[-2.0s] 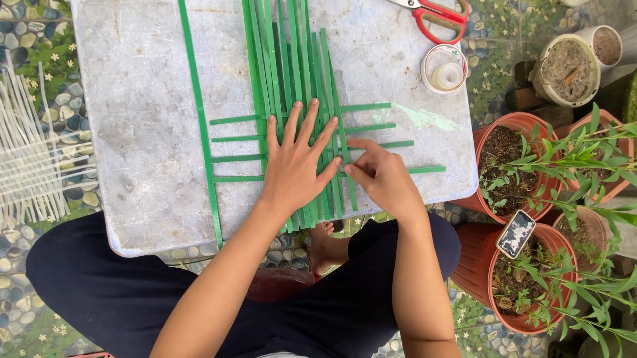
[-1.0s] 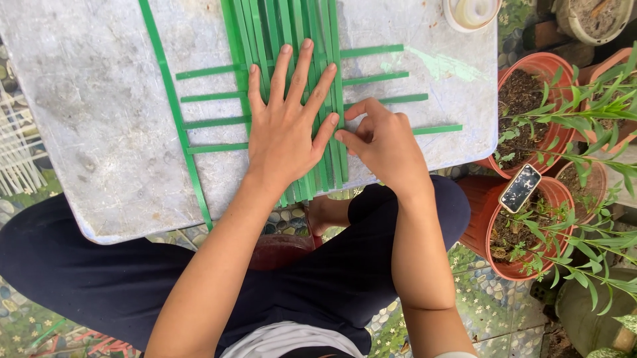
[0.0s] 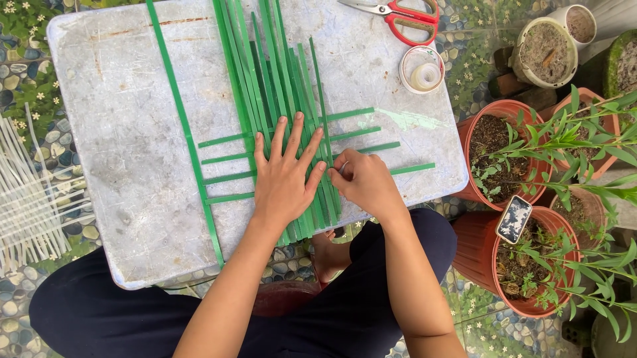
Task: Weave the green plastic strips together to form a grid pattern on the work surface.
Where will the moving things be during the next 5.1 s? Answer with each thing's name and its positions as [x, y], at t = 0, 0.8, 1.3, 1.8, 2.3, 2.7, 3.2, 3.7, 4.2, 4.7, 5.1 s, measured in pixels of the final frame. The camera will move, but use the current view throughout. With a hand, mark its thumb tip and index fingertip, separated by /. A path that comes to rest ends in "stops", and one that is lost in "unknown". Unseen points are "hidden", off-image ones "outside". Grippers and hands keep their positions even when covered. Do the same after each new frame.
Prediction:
short green plastic strip: [324, 127] [331, 128] [326, 128] [326, 129] [322, 129] [319, 125] [321, 117] [341, 104] [351, 51] [345, 49] [341, 51]
left hand: [325, 162]/[324, 131] [328, 162]/[323, 135] [326, 162]/[323, 134] [321, 164]/[322, 134] [319, 163]/[320, 134] [317, 161]/[318, 132] [315, 160]/[316, 131] [319, 161]/[315, 128] [327, 161]/[316, 122] [321, 165]/[310, 125] [321, 163]/[309, 124]
right hand: [332, 173]/[335, 172] [331, 174]/[335, 172] [333, 171]/[333, 173] [334, 171]/[334, 175] [332, 172]/[332, 176] [329, 169]/[330, 175] [331, 159]/[329, 166] [354, 142]/[356, 149] [349, 60]/[355, 60] [342, 62]/[347, 62] [335, 65]/[341, 67]

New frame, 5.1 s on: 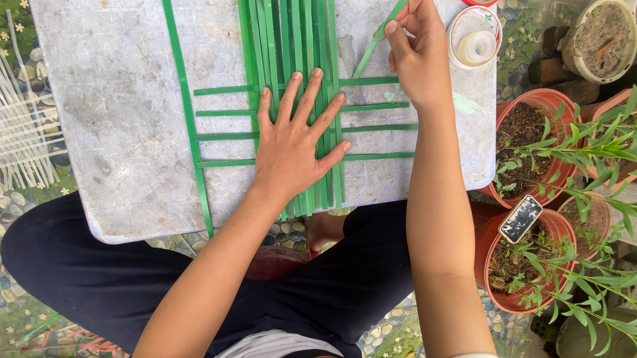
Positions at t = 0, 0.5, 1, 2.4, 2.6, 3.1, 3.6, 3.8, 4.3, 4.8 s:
short green plastic strip: [402, 4] [377, 18] [389, 23] [375, 47] [373, 57] [375, 64] [374, 63] [368, 65] [366, 77] [364, 81]
left hand: [350, 141]/[344, 92] [339, 132]/[343, 96] [340, 133]/[344, 95] [355, 151]/[346, 93] [357, 153]/[346, 93] stops
right hand: [389, 22]/[396, 25] [378, 37]/[378, 23] [395, 43]/[393, 27] [371, 57]/[380, 56] [389, 69]/[395, 74] [377, 143]/[390, 143] [382, 148]/[385, 154] [388, 150]/[387, 159] [380, 156]/[376, 141] [362, 173]/[362, 145]

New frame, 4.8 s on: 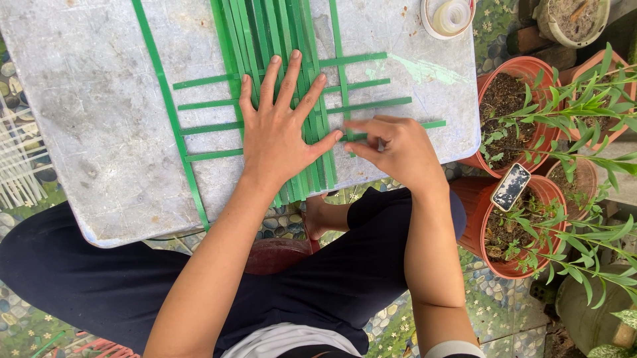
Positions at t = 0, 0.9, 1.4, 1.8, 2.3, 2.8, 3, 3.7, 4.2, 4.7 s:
short green plastic strip: [340, 55] [344, 72] [329, 80] [329, 81] [327, 88] stops
left hand: [343, 130]/[326, 73] [342, 131]/[326, 74] [345, 134]/[325, 75] [332, 122]/[325, 76] [329, 121]/[325, 76] stops
right hand: [348, 147]/[345, 120] [352, 145]/[349, 111] [342, 136]/[336, 106] [342, 129]/[330, 92] [337, 131]/[327, 92] [331, 131]/[325, 85] stops

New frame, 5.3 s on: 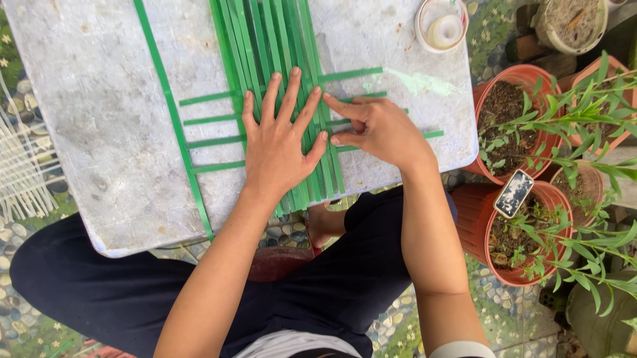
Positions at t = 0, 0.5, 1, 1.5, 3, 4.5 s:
short green plastic strip: [321, 95] [323, 97] [298, 94] stops
long green plastic strip: [169, 97] [169, 97] [169, 97] [131, 107] [317, 86] outside
left hand: [325, 131]/[320, 87] [319, 123]/[308, 78] [164, 173]/[151, 180] [134, 205]/[137, 217] [329, 241]/[315, 241] [278, 164]/[249, 124]
right hand: [331, 142]/[322, 97] [335, 134]/[326, 94] [314, 145]/[326, 106] [303, 152]/[312, 107] [322, 159]/[321, 193] outside

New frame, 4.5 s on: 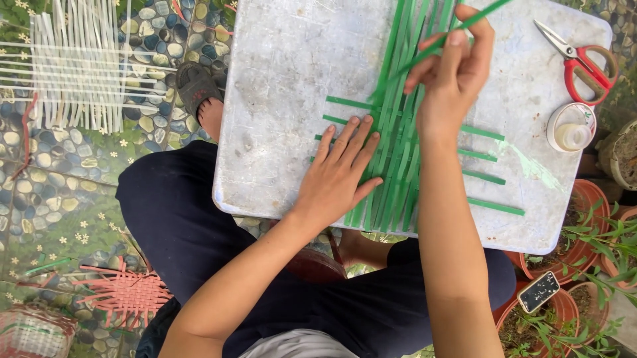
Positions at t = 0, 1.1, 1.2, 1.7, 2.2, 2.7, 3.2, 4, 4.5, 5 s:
long green plastic strip: [486, 12] [395, 16] [393, 18] [371, 23] [367, 26] [370, 27] [372, 29] [368, 30] [365, 59] [367, 59]
left hand: [383, 177]/[377, 133] [383, 171]/[378, 128] [383, 170]/[378, 128] [383, 173]/[377, 132] [381, 176]/[375, 135] [382, 175]/[369, 135] stops
right hand: [457, 36]/[454, 18] [394, 32]/[387, 13] [391, 31]/[384, 15] [375, 22]/[393, 54] [369, 25]/outside [370, 30]/[371, 16] [370, 35]/[370, 7] [367, 40]/[373, 36] [373, 38]/[379, 56] [375, 42]/[374, 53]

